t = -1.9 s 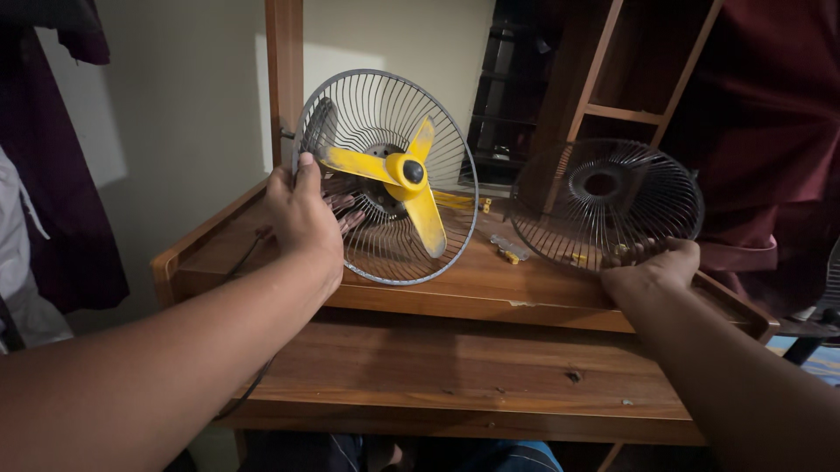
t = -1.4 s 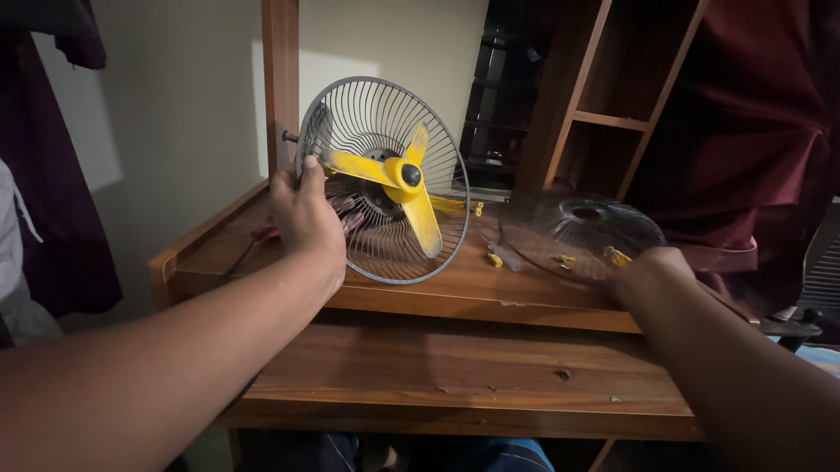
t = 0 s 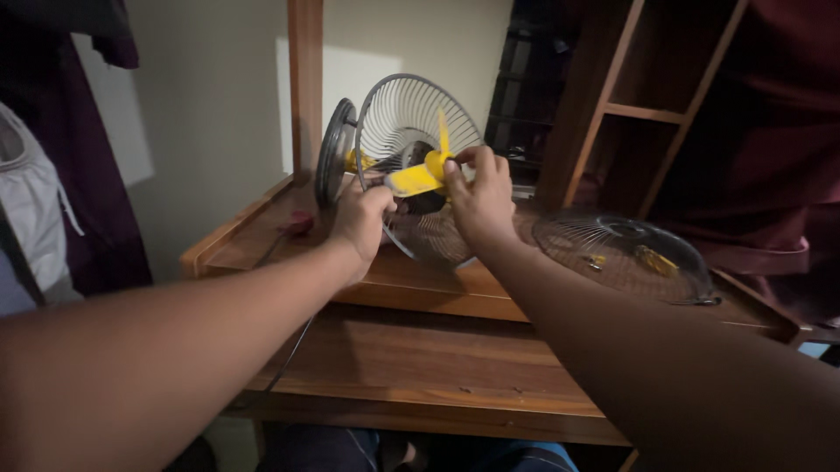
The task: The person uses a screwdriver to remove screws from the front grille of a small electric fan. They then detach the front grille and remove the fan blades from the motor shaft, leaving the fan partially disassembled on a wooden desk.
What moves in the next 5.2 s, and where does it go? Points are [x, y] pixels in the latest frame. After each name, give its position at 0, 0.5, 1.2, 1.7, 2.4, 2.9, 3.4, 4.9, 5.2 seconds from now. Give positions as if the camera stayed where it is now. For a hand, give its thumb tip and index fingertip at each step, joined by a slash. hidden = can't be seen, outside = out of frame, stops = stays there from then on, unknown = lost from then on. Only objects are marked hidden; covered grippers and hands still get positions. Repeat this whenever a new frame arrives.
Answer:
left hand: [389, 197]/[395, 199] [408, 171]/[412, 175] [388, 160]/[396, 184] [388, 161]/[396, 180] [388, 163]/[396, 187] [387, 161]/[398, 181] [389, 162]/[396, 184] [384, 159]/[395, 177] [385, 161]/[395, 176]

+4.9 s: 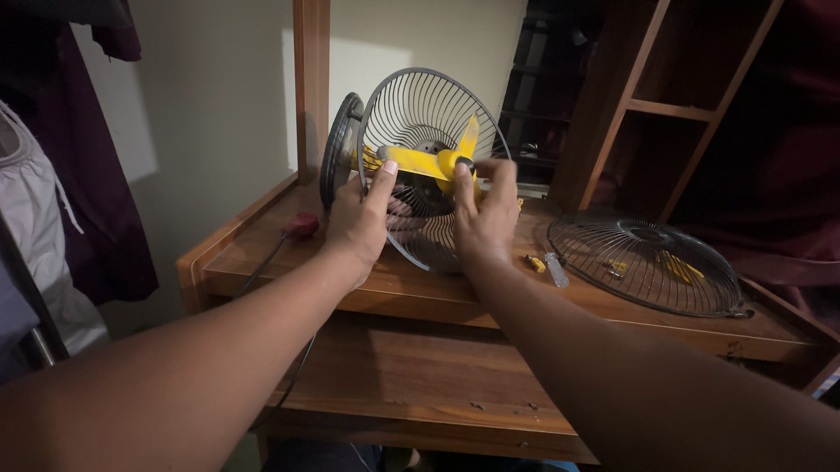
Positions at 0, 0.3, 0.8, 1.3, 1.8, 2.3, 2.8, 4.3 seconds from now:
right hand: [464, 169]/[478, 170] [467, 178]/[477, 182] [460, 173]/[476, 188] [467, 169]/[479, 169] [471, 173]/[482, 166] [472, 176]/[479, 178] stops

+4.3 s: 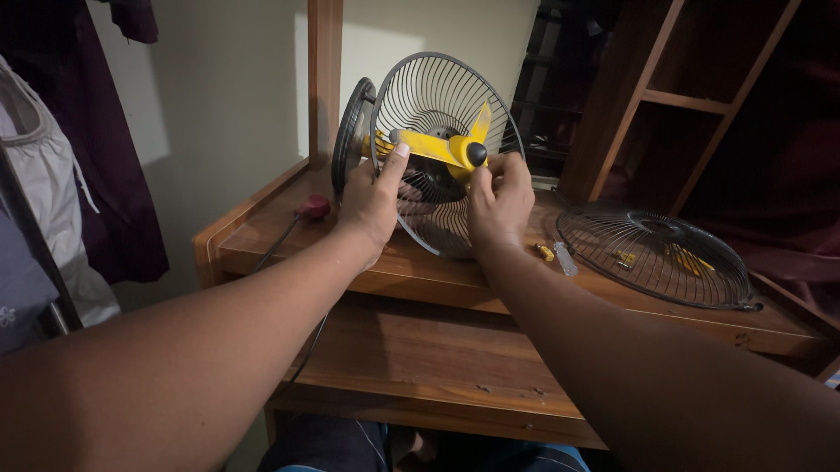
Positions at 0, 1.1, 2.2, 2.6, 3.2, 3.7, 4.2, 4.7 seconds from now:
right hand: [482, 168]/[487, 171] [478, 161]/[487, 158] [473, 160]/[487, 158] [471, 157]/[484, 168] [470, 155]/[486, 162] [475, 157]/[484, 143] [474, 158]/[484, 167] [471, 156]/[487, 168]

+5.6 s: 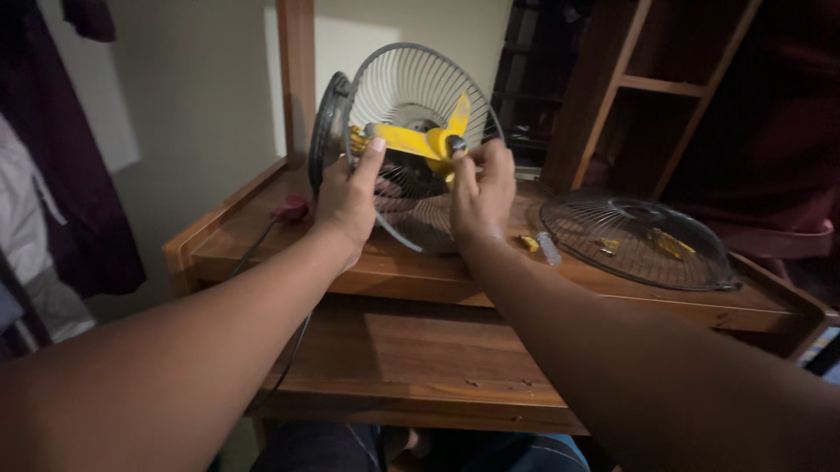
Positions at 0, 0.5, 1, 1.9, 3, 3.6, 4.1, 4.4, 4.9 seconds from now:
right hand: [461, 155]/[471, 163] [455, 152]/[467, 148] [458, 149]/[464, 138] [457, 148]/[469, 144] [462, 150]/[472, 162] [457, 147]/[468, 148] [464, 154]/[470, 139] [459, 146]/[468, 146] [456, 150]/[473, 150]

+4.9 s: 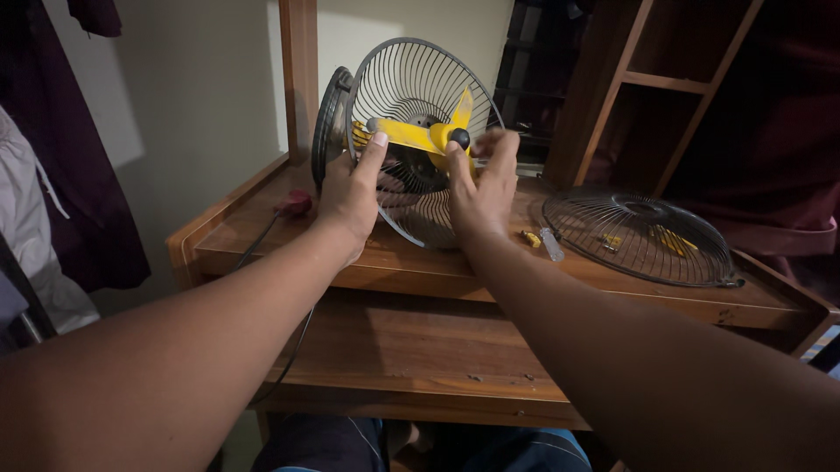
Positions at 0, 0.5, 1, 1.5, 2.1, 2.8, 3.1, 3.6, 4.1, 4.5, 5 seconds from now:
black blade cap nut: [459, 139] [458, 138] [458, 138] [461, 148] [519, 173] hidden hidden hidden hidden hidden hidden
left hand: [379, 132]/[392, 153] [379, 136]/[390, 155] [376, 137]/[389, 154] [378, 138]/[389, 153] [375, 132]/[385, 156] [394, 165]/[399, 158] [389, 166]/[390, 160] [366, 174]/[375, 169] [371, 165]/[372, 164] stops
right hand: [457, 146]/[475, 146] [452, 141]/[471, 152] [455, 141]/[465, 136] [456, 149]/[471, 158] [508, 178]/[520, 165] [459, 172]/[492, 121] [414, 167]/[435, 112] [412, 141]/[459, 153] [406, 150]/[451, 155] [419, 167]/[444, 137] [425, 151]/[451, 147]

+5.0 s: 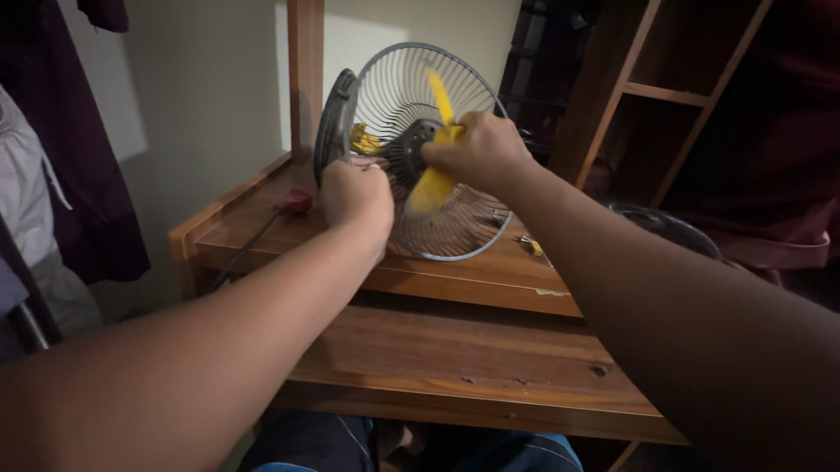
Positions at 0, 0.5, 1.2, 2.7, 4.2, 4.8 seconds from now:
yellow three-blade fan propeller: [448, 143] [457, 139] [461, 139] [517, 167] [524, 221] [526, 226]
left hand: [373, 167]/[375, 166] [372, 169]/[374, 165] [371, 166]/[359, 148] [396, 164]/[383, 140] [390, 164]/[374, 136] [399, 168]/[390, 146]
right hand: [431, 154]/[457, 151] [435, 146]/[458, 150] [438, 147]/[465, 159] [493, 181]/[522, 156] [537, 231]/[542, 232] [537, 235]/[536, 235]

